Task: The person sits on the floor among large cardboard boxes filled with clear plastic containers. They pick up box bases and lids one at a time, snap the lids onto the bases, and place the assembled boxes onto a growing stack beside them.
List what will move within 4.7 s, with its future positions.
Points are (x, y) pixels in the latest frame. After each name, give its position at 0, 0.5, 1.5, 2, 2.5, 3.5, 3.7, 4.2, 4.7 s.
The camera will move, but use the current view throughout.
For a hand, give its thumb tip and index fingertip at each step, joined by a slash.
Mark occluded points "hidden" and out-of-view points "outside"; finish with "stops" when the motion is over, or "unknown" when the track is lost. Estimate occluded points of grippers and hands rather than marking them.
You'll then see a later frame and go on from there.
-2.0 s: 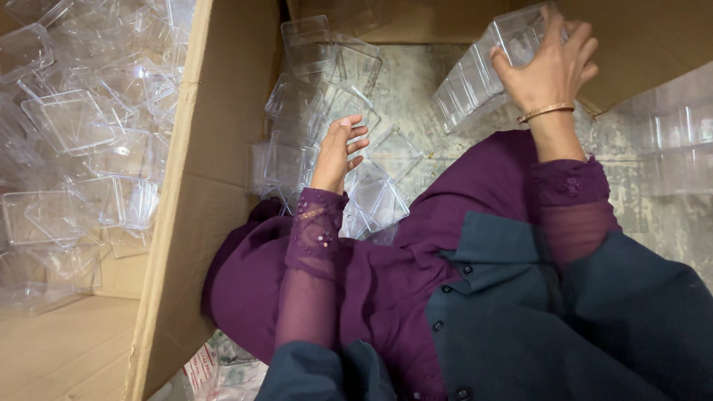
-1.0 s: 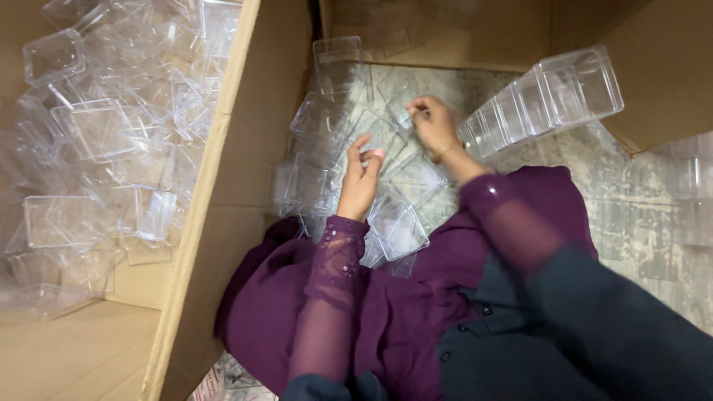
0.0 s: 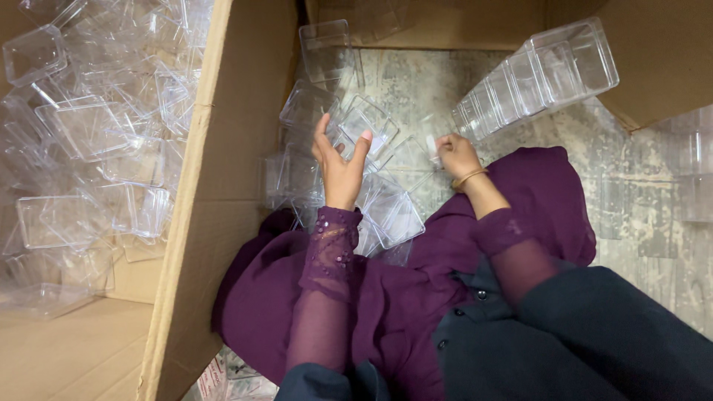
clear plastic box base: (359, 134) (380, 161) (393, 174) (392, 178) (505, 92) (608, 43) (621, 38) stops
clear plastic lid: (437, 139) (431, 123) (418, 181) (415, 186) (530, 84) (626, 32) (639, 29) (634, 32) (633, 34)
left hand: (367, 136)/(324, 115) (357, 139)/(361, 119) (378, 147)/(402, 139) (384, 149)/(408, 142) (344, 133)/(368, 126) stops
right hand: (434, 147)/(432, 143) (439, 130)/(437, 123) (413, 226)/(422, 138) (408, 229)/(415, 145) (488, 133)/(555, 56) (583, 68)/outside (628, 84)/outside (563, 113)/(688, 47) (569, 112)/(671, 47)

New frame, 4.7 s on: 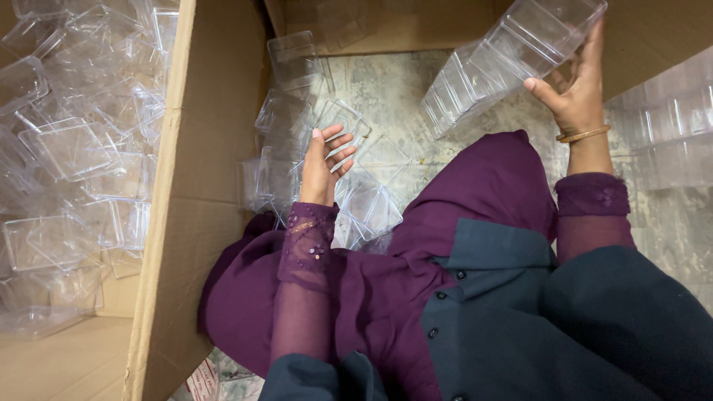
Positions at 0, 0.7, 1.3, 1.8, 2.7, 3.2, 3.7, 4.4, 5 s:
clear plastic box base: (551, 25) (536, 27) stops
clear plastic lid: (563, 16) (544, 21) stops
clear plastic box base: hidden hidden hidden hidden hidden hidden (303, 78) (319, 134) (324, 142)
clear plastic box base: (293, 59) (293, 59) (293, 59) (293, 59) (293, 59) (321, 54) (365, 64) stops
left hand: (315, 131)/(341, 128) (316, 130)/(341, 127) (315, 129)/(341, 125) (315, 129)/(341, 125) (311, 130)/(334, 124) (309, 127)/(323, 119) (314, 127)/(328, 120) (331, 130)/(283, 117) (318, 133)/(300, 122)
right hand: (522, 93)/(599, 25) (496, 100)/(597, 48) (486, 98)/(587, 53) (499, 91)/(604, 53) (357, 150)/(348, 124) (336, 72)/(341, 65) (294, 75)/(298, 34) (347, 160)/(346, 144) (384, 158)/(380, 141)

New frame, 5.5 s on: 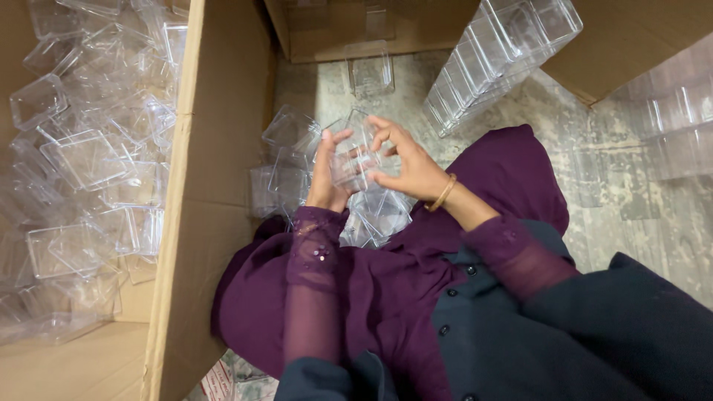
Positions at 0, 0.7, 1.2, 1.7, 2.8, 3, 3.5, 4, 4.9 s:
tall stack of clear plastic boxes: (481, 69) (481, 69) (481, 69) (481, 69) (481, 69) (481, 69) (481, 69) (481, 69) (615, 88)
clear plastic box base: (350, 158) (362, 161) (368, 164) (551, 8) outside outside outside outside outside
clear plastic lid: (365, 143) (378, 158) (390, 162) (571, 1) outside outside outside outside outside
left hand: (323, 133)/(350, 132) (345, 137)/(370, 134) (341, 135)/(370, 132) (335, 137)/(343, 130) (340, 143)/(348, 162) (373, 157)/(379, 167) (440, 174)/(437, 159) (422, 177)/(418, 166) (392, 190)/(390, 177)
right hand: (376, 174)/(380, 146) (381, 198)/(372, 116) (381, 205)/(373, 117) (534, 30)/outside (448, 138)/(443, 132) (478, 145)/(470, 146) (485, 120)/(495, 124) (464, 112)/(482, 103) (514, 163)/(558, 134)

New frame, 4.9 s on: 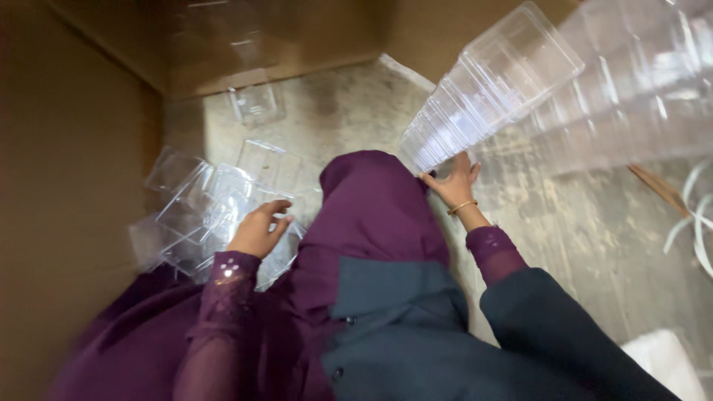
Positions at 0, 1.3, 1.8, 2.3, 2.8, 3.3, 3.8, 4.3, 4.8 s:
tall stack of clear plastic boxes: (479, 98) (684, 185) (677, 171) (657, 103) (544, 88) stops
clear plastic box base: (518, 65) outside outside outside hidden hidden hidden hidden hidden
clear plastic lid: (526, 57) outside outside outside hidden hidden hidden hidden hidden
clear plastic box base: hidden hidden hidden hidden hidden (172, 167) (172, 167) (172, 167) (205, 146)
left hand: (289, 219)/(288, 205) (221, 228)/(226, 219) (214, 228)/(222, 222) (217, 229)/(224, 223) (174, 228)/(172, 218) (139, 233)/(117, 233) (169, 209)/(156, 196) (166, 185)/(167, 175) (158, 177)/(161, 165)
right hand: (416, 173)/(454, 140) (551, 214)/(596, 202) (535, 197)/(585, 190) (525, 148)/(562, 143) (521, 107)/(561, 97) (489, 125)/(489, 125) (369, 114)/(360, 121) (205, 159)/(162, 149) (227, 170)/(219, 156)

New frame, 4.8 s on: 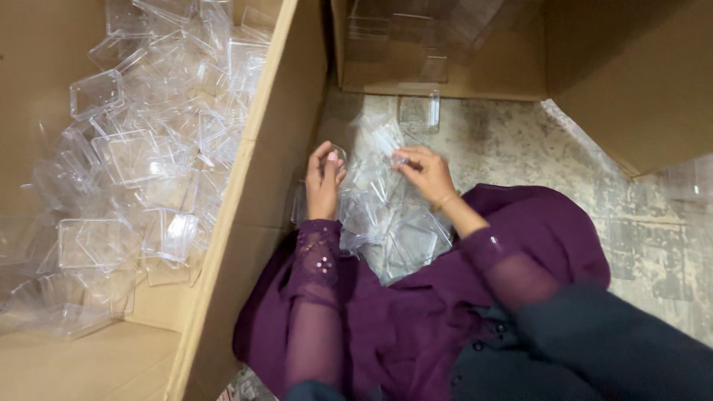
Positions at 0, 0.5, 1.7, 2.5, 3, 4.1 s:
clear plastic box base: (419, 108) (419, 108) (419, 108) (419, 108) (419, 108) (348, 166)
clear plastic box base: (381, 139) (386, 187) (396, 194) (396, 190) (497, 141) (505, 164)
clear plastic lid: hidden (456, 184) (424, 197) (419, 189) (504, 137) (513, 158)
left hand: (334, 156)/(333, 145) (364, 167)/(374, 155) (387, 172)/(396, 164) (382, 172)/(393, 167) (353, 162)/(363, 156) (354, 158)/(335, 145)
right hand: (393, 166)/(390, 152) (453, 189)/(451, 179) (416, 232)/(417, 155) (420, 219)/(425, 148) (467, 152)/(485, 112) (416, 172)/(406, 141)

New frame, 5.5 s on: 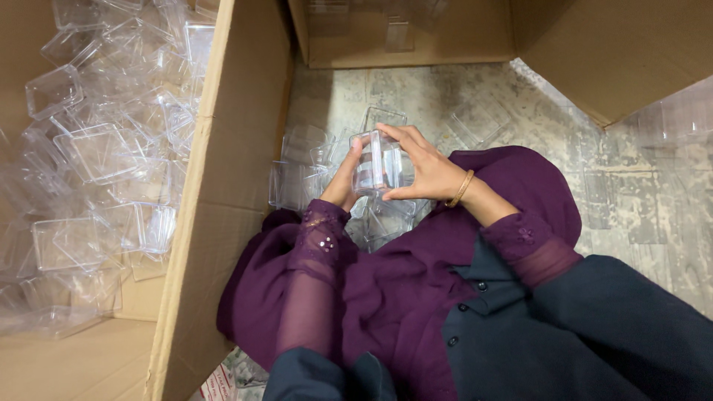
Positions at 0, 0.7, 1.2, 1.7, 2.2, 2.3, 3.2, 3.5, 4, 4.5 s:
clear plastic box base: (369, 164) (478, 118) (482, 117) (485, 115) stops
clear plastic lid: (390, 163) (490, 110) (490, 111) (493, 108) stops
clear plastic box base: hidden hidden hidden hidden hidden hidden (397, 43) (378, 64) (336, 110) (322, 133)
clear plastic lid: hidden hidden hidden hidden hidden hidden hidden hidden (376, 143) (391, 124)
clear plastic container: hidden hidden hidden hidden hidden hidden (399, 74) (399, 97) stops
left hand: (355, 141)/(379, 137) (339, 146)/(342, 136) (344, 143)/(356, 151) (341, 152)/(355, 153) (350, 155)/(358, 152) (351, 155)/(358, 152) (345, 149)/(351, 145) (337, 146)/(344, 141) (343, 137)/(304, 112) (320, 134)/(295, 122)
right hand: (386, 201)/(378, 125) (466, 130)/(495, 75) (465, 120)/(498, 74) (419, 9)/outside outside outside (411, 60)/(412, 10) (398, 61)/(395, 52) (396, 129)/(389, 129) (412, 113)/(406, 121)

